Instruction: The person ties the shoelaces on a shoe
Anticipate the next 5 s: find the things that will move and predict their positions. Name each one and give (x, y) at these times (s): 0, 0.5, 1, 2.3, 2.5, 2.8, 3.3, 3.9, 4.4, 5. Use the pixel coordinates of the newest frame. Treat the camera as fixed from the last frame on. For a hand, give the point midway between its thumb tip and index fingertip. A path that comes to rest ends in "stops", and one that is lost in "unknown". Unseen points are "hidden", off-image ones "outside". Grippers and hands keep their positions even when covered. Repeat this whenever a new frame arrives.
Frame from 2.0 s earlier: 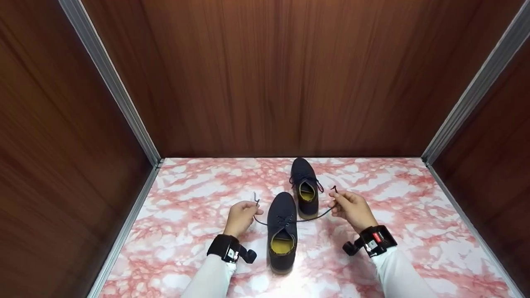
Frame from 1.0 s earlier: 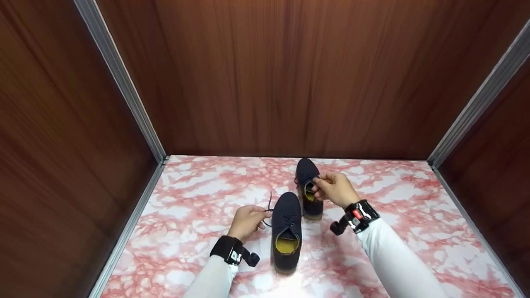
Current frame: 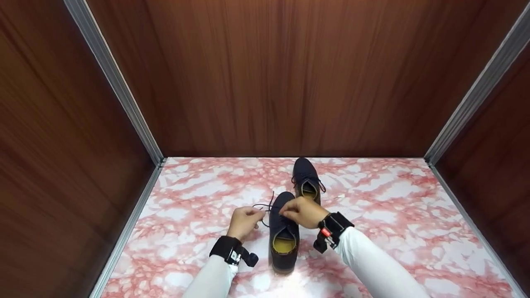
left hand: (269, 211) (270, 211) (267, 211) (258, 205) (253, 204) (250, 209) (257, 220) (277, 231) (293, 238) (274, 212)
right hand: (286, 212) (281, 228) (284, 224) (286, 217) (287, 214) (289, 210) stops

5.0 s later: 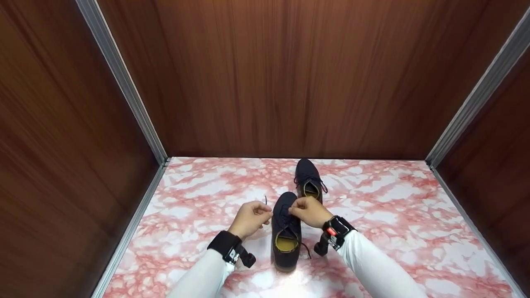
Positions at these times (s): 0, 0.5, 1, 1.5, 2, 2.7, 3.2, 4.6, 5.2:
left hand: (277, 211) (286, 203) (288, 206) (284, 206) (283, 207) (287, 214) (284, 216) (287, 215) (284, 220)
right hand: (296, 210) (295, 211) (295, 212) (295, 232) (297, 233) (301, 228) (306, 223) (293, 216) (296, 216)

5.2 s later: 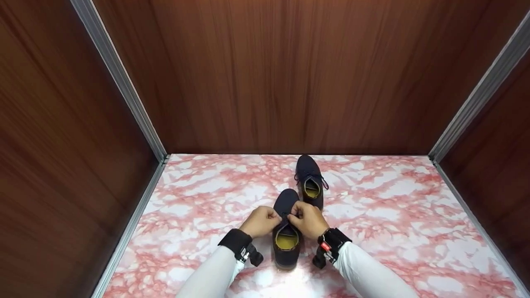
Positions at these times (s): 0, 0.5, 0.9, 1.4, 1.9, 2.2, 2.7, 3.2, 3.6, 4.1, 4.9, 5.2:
left hand: (284, 218) (284, 219) (285, 219) (286, 219) (285, 211) (287, 212) (287, 214) (285, 213) (284, 212) (291, 215) (283, 209) (272, 208)
right hand: (296, 214) (295, 214) (298, 215) (297, 216) (296, 217) (296, 217) (303, 217) (306, 228) (297, 228) (299, 224) (309, 212) (315, 210)

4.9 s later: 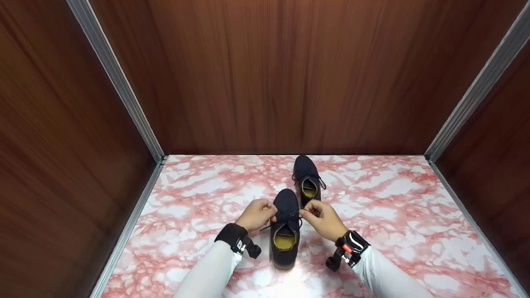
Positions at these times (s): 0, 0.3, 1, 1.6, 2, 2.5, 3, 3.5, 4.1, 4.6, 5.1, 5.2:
left hand: (280, 208) (270, 208) (268, 214) (265, 214) (262, 217) (262, 223) stops
right hand: (306, 211) (313, 210) (314, 216) (317, 216) (321, 218) (321, 222) (321, 223) (321, 223) (322, 222) (323, 222) (326, 224) (326, 225)

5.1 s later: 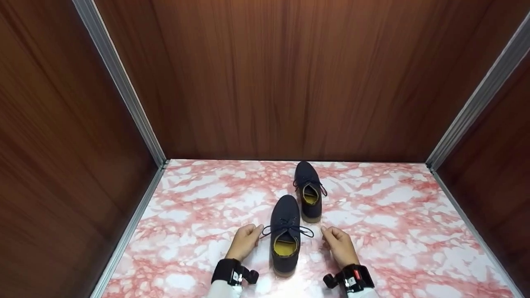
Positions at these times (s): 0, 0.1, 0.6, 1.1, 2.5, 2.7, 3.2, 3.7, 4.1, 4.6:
navy shoe with yellow lining: (285, 234) (285, 234) (285, 234) (285, 235) (285, 234) (280, 230) (271, 198) (272, 190) stops
dark shoelace: (287, 228) (287, 228) (287, 228) (287, 228) (287, 226) (281, 220) (272, 191) (273, 183) stops
left hand: (264, 229) (263, 230) (271, 235) (276, 239) (278, 241) (276, 238) (265, 205) (265, 197) (268, 200) (269, 202)
right hand: (327, 231) (327, 233) (316, 240) (304, 245) (300, 246) (296, 239) (284, 208) (285, 200) (287, 203) (286, 204)

